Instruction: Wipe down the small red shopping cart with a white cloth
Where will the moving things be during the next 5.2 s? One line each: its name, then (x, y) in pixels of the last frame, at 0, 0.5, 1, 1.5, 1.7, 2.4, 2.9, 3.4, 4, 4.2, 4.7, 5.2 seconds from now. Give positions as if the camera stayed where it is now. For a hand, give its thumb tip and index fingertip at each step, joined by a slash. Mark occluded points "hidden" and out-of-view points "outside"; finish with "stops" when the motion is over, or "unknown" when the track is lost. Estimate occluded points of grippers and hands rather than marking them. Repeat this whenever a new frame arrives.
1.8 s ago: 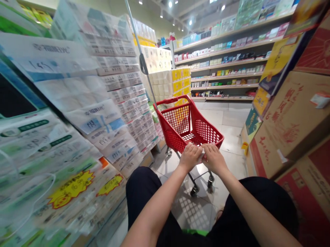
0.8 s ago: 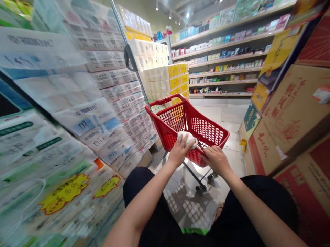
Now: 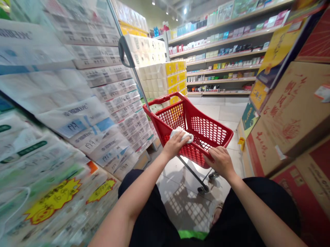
small red shopping cart: (188, 129) (189, 128) (189, 129) (187, 126) (187, 125) (183, 127) (183, 126) (188, 122) (187, 125) (188, 125) (185, 126) (184, 125)
white cloth: (181, 136) (161, 121) (177, 132) (171, 126) (171, 126) (172, 140) (185, 145) (194, 143) (203, 146) (204, 146) (203, 149) (201, 146)
left hand: (182, 143)/(189, 137) (164, 128)/(169, 123) (176, 142)/(184, 135) (172, 134)/(178, 129) (174, 133)/(179, 128) (170, 152)/(177, 143) (194, 158)/(196, 150) (189, 147)/(191, 139) (188, 149)/(186, 142) (190, 153)/(187, 149) (182, 154)/(183, 152) (178, 147)/(177, 150)
right hand: (206, 155)/(210, 157) (204, 154)/(208, 156) (202, 155)/(206, 156) (194, 154)/(194, 147) (204, 148)/(205, 141) (201, 149)/(202, 145) (200, 148)/(199, 144) (194, 152)/(194, 141) (205, 149)/(200, 142) (205, 150)/(199, 141) (207, 148)/(200, 143) (204, 145)/(198, 140)

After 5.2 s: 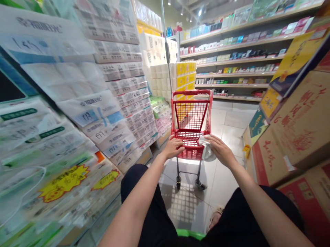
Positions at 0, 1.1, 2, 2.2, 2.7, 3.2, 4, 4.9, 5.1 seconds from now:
small red shopping cart: (191, 126) (184, 125) (186, 132) (187, 131) (189, 134) (190, 130) (198, 128) (199, 130) (197, 131)
white cloth: (207, 148) (182, 140) (204, 133) (198, 146) (206, 137) (203, 152) (200, 156) (217, 158) (207, 163)
left hand: (184, 147)/(183, 150) (183, 150)/(181, 146) (198, 167)/(192, 165) (199, 165)/(193, 163) (206, 168)/(199, 165) (201, 164)/(197, 154) (190, 155)/(188, 151) (195, 159)/(194, 155) (201, 159)/(200, 156)
right hand: (210, 147)/(204, 142) (186, 146)/(181, 138) (205, 133)/(201, 131) (201, 148)/(196, 144) (207, 136)/(203, 135) (205, 153)/(200, 149) (199, 159)/(195, 148) (219, 157)/(215, 150) (210, 160)/(206, 152)

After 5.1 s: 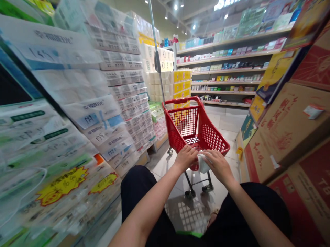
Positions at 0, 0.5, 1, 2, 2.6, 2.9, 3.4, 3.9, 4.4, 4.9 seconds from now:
small red shopping cart: (194, 132) (189, 133) (180, 135) (181, 138) stops
white cloth: (203, 162) (211, 160) (205, 155) (212, 148) (193, 144) (197, 149) (198, 147) (194, 142) (196, 145) (192, 147)
left hand: (197, 159)/(196, 156) (194, 155)/(191, 143) (197, 154)/(195, 145) (190, 149)/(190, 136) (190, 146)/(197, 137) (185, 146)/(193, 139) (196, 151)/(198, 142) (188, 132)/(191, 131) (197, 147)/(199, 144) (198, 153)/(199, 142)
right hand: (205, 159)/(202, 152) (213, 160)/(209, 152) (207, 153)/(206, 147) (218, 151)/(213, 142) (196, 149)/(193, 138) (210, 146)/(207, 140) (204, 150)/(201, 144) (198, 145)/(199, 135) (196, 137)/(191, 130) (206, 144)/(203, 138)

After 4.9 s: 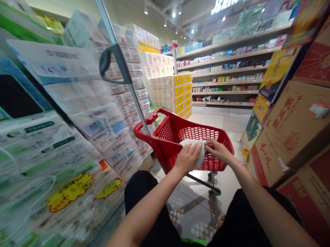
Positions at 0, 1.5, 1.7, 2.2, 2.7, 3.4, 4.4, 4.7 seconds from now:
small red shopping cart: (184, 142) (180, 143) (180, 144) (182, 142) (185, 141) (185, 141) (189, 140) (190, 138)
white cloth: (194, 150) (183, 151) (185, 154) (180, 150) (177, 147) (172, 146) (191, 163) (187, 161)
left hand: (200, 157)/(201, 145) (185, 157)/(189, 149) (183, 158)/(190, 150) (182, 156)/(185, 148) (179, 149)/(181, 144) (177, 152)/(180, 148) (193, 168)/(192, 156) (195, 170)/(192, 156)
right hand: (208, 147)/(205, 140) (209, 164)/(213, 165) (210, 166)/(213, 167) (199, 166)/(202, 165) (199, 169)/(199, 165) (205, 167)/(210, 163) (203, 170)/(200, 156) (197, 175)/(197, 155)

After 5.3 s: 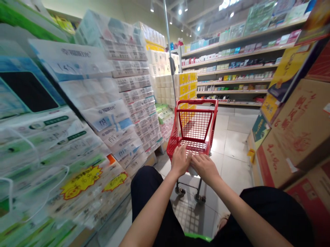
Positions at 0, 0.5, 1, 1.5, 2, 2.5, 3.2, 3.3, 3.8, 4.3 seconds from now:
small red shopping cart: (193, 134) (191, 134) (188, 135) (186, 138) (186, 133) (191, 134) stops
white cloth: (189, 156) (204, 149) (203, 156) (201, 142) (188, 150) (201, 140) (205, 136) (195, 144) (203, 139) (192, 163)
left hand: (189, 151)/(188, 143) (197, 159)/(193, 156) (198, 162)/(193, 162) (194, 166)/(188, 167) (192, 159)/(185, 155) (186, 156)/(182, 156) (184, 157)/(183, 152) (184, 157)/(183, 151) (182, 166)/(179, 156) (183, 165)/(180, 154)
right hand: (191, 162)/(188, 156) (208, 149)/(201, 144) (207, 160)/(200, 154) (204, 141)/(199, 137) (190, 152)/(187, 147) (202, 140)/(198, 136) (205, 139)/(201, 135) (197, 147)/(193, 141) (206, 141)/(201, 136) (195, 165)/(188, 157)

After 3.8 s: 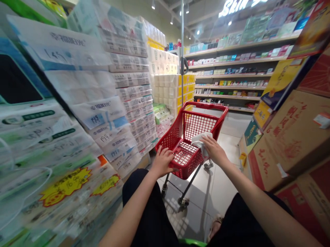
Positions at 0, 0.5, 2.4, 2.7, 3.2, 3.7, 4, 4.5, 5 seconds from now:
small red shopping cart: (192, 139) (194, 138) (194, 136) (193, 140) (193, 140) (191, 141) (191, 141) (191, 140) (188, 145)
white cloth: (202, 143) (191, 168) (197, 168) (195, 162) (193, 172) (191, 173) (180, 168) (185, 160) (176, 147)
left hand: (180, 170)/(177, 160) (181, 169)/(178, 158) (188, 171)/(195, 159) (184, 156)/(189, 149) (191, 186)/(200, 172) (201, 175)/(201, 168) (184, 171)/(187, 165) (200, 171)/(199, 166) (174, 151)/(182, 146)
right hand: (205, 145)/(200, 140) (194, 170)/(187, 162) (209, 176)/(208, 163) (210, 173)/(208, 168) (204, 189)/(200, 187) (209, 169)/(207, 170) (210, 166)/(208, 169) (203, 164)/(200, 165) (208, 163)/(208, 166)

